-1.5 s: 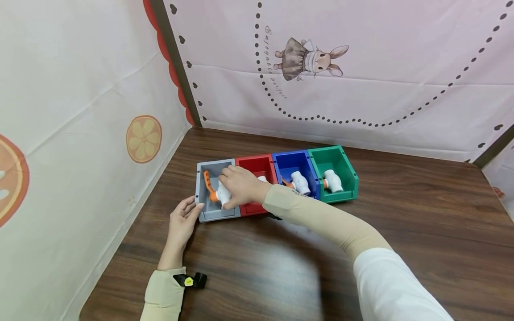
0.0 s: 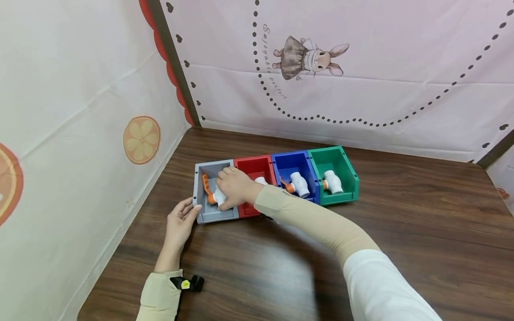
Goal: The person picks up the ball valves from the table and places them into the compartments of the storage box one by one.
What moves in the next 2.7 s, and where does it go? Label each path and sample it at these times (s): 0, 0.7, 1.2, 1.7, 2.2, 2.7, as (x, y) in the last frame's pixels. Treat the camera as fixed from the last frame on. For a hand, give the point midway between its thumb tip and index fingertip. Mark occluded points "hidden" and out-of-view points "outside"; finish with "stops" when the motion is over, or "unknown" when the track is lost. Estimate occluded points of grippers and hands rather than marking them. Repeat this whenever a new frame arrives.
right hand: (215, 196) (218, 198) (214, 194) (216, 183) (254, 169) (292, 171)

